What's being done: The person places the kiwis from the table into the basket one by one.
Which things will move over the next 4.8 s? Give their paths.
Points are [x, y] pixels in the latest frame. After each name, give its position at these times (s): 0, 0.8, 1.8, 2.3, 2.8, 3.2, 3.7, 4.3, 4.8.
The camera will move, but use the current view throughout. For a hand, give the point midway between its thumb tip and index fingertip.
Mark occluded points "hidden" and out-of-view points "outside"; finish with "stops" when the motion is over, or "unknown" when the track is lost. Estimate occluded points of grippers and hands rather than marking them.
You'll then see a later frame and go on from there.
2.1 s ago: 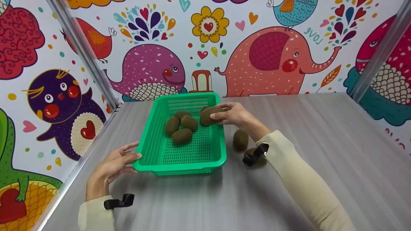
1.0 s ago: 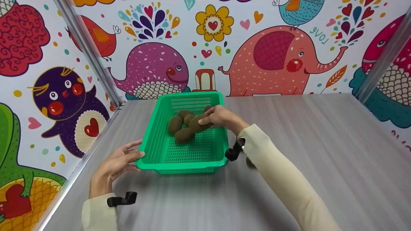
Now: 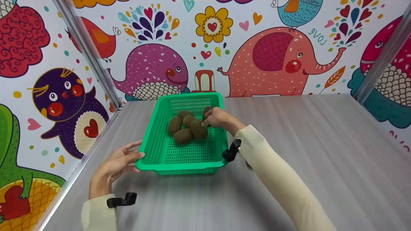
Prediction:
right hand: [203, 123] [211, 118] [233, 126] [240, 127] [243, 127] [245, 128] [243, 133] stops

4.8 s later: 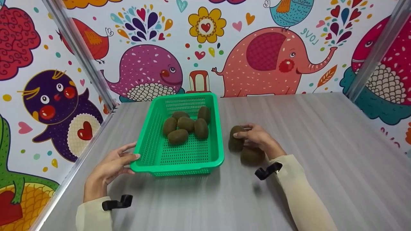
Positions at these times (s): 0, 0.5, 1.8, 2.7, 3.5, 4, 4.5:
brown kiwi: [237, 138] [237, 132] [226, 125] [207, 134] [187, 132] [176, 130] [170, 133]
right hand: [237, 134] [238, 130] [228, 121] [208, 132] [186, 129] [176, 127] [173, 128]

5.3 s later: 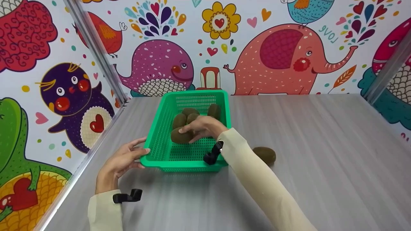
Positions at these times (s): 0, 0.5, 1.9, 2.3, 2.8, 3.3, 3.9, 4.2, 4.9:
brown kiwi: [182, 135] [173, 152] stops
right hand: [186, 130] [180, 136] [198, 125] [209, 128] [219, 133] [233, 139] [247, 144] [255, 142] [268, 142]

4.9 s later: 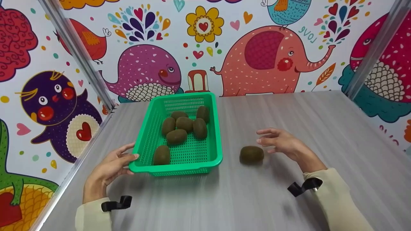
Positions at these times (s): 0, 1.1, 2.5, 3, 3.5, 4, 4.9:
brown kiwi: [252, 155] [251, 155] [251, 153] [249, 150] [245, 145] [239, 141] [223, 136]
right hand: [256, 140] [254, 151] [251, 153] [250, 150] [246, 146] [241, 141] [224, 135]

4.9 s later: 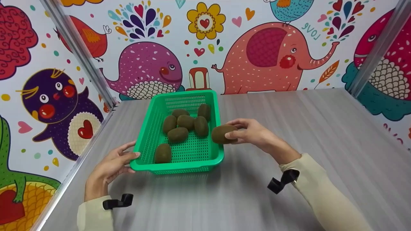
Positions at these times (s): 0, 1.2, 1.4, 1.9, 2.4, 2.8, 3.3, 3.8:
brown kiwi: [224, 134] [200, 132] [197, 132] [191, 126] [183, 130] [182, 135] [182, 138] [185, 143]
right hand: [225, 133] [200, 131] [197, 131] [191, 125] [184, 129] [186, 132] [187, 134] [188, 140]

